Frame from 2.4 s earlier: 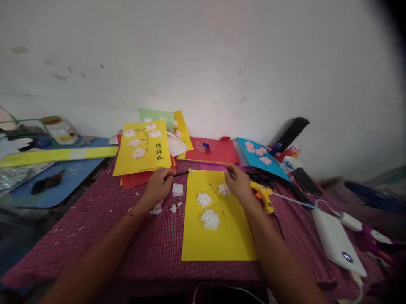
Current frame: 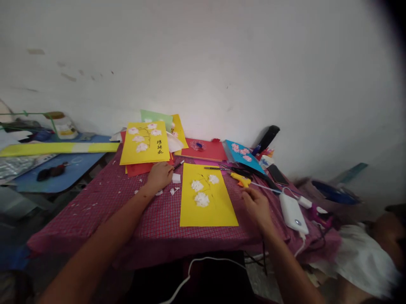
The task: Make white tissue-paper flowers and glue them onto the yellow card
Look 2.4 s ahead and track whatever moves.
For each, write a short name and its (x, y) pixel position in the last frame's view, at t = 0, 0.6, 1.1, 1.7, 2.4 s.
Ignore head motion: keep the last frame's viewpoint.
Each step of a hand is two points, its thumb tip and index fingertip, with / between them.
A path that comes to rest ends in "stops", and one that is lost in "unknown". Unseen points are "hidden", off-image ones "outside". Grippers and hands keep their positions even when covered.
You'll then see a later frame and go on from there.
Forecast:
left hand: (175, 171)/(176, 172) (167, 161)/(170, 160) (165, 164)/(166, 156) (174, 171)/(177, 170) (159, 177)/(162, 179)
right hand: (244, 192)/(240, 191) (237, 204)/(233, 204) (236, 204)/(232, 204) (235, 207)/(232, 206) (233, 203)/(231, 201)

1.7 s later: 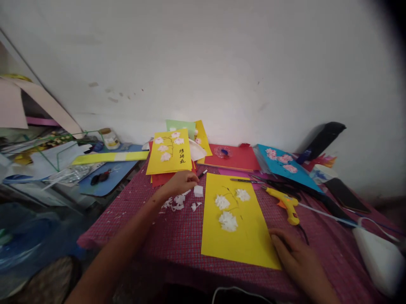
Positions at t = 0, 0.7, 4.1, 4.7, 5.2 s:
thin wooden stick: hidden hidden (265, 188) (271, 209) (277, 220)
left hand: (194, 184)/(198, 184) (178, 190)/(182, 193) (199, 191)/(201, 190) (192, 182)/(194, 182) (192, 188)/(195, 187)
right hand: (273, 238)/(268, 234) (269, 234)/(267, 228) (267, 177)/(264, 173) (263, 207)/(258, 201) (265, 217)/(259, 218)

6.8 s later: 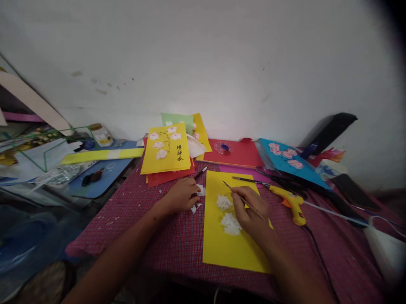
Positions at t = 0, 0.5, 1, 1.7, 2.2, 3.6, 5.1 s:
thin wooden stick: (242, 198) (237, 201) (226, 205) (230, 201) (229, 199) (259, 187) (243, 190)
small white tissue piece: (200, 191) (201, 189) (205, 191) (208, 193) (209, 199) (239, 180) (211, 185)
left hand: (200, 198)/(197, 197) (198, 188)/(198, 192) (203, 189)/(201, 191) (208, 195)/(206, 192) (212, 199)/(210, 198) (201, 185)/(200, 186) (197, 193)/(196, 194)
right hand: (236, 196)/(231, 193) (231, 200)/(227, 197) (224, 205)/(217, 203) (226, 199)/(220, 198) (226, 195)/(221, 200) (254, 182)/(252, 185) (237, 189)/(236, 189)

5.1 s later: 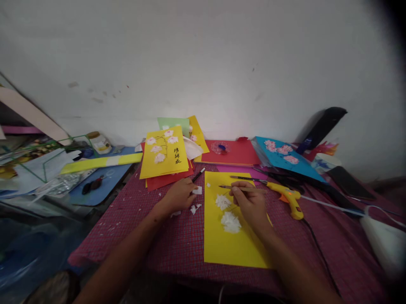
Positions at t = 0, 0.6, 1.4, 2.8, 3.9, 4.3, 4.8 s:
thin wooden stick: (239, 188) (239, 189) (228, 195) (223, 202) (225, 196) stops
small white tissue piece: (197, 190) (197, 190) (197, 188) (198, 186) (203, 190) (206, 194) (206, 196)
left hand: (196, 193)/(195, 195) (197, 194)/(193, 196) (196, 190)/(193, 195) (196, 186)/(191, 187) (202, 192)/(200, 186) (206, 194)/(205, 192) (209, 196)/(207, 196)
right hand: (233, 187)/(233, 187) (233, 187)/(232, 188) (224, 197)/(220, 195) (217, 201)/(211, 197) (221, 196)/(215, 195) (221, 192)/(217, 193) (221, 195)/(218, 198)

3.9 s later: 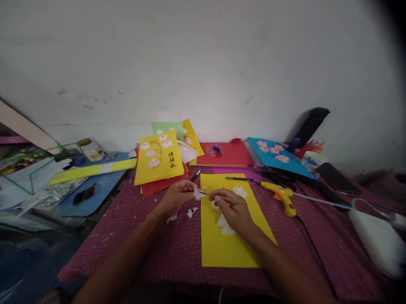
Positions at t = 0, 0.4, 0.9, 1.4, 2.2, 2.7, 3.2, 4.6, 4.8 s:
thin wooden stick: (220, 198) (221, 195) (221, 196) (222, 198) (235, 187) (227, 194) (224, 197) (222, 203) (222, 202)
small white tissue piece: (199, 193) (201, 197) (202, 200) (206, 201) (194, 184) stops
left hand: (198, 196)/(196, 190) (202, 197)/(200, 195) (204, 199)/(203, 199) (206, 202)/(204, 202) (196, 188)/(198, 186) (193, 199)/(195, 195) (196, 193)/(195, 197) (200, 197)/(197, 196) (201, 199)/(199, 197)
right hand: (216, 198)/(210, 197) (216, 194)/(213, 195) (216, 197)/(214, 200) (216, 196)/(214, 196) (229, 186)/(229, 192) (221, 193)/(220, 195) (219, 196)/(217, 196) (216, 203)/(212, 201) (216, 201)/(212, 201)

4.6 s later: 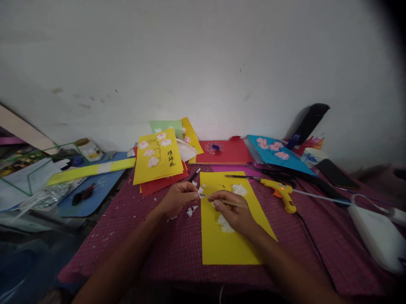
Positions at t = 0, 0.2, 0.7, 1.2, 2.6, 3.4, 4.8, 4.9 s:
left hand: (200, 195)/(196, 195) (200, 197)/(198, 196) (204, 200)/(202, 200) (203, 200)/(202, 201) (175, 190)/(176, 193) (169, 194)/(166, 198) (175, 189)/(179, 190) (175, 189)/(179, 190)

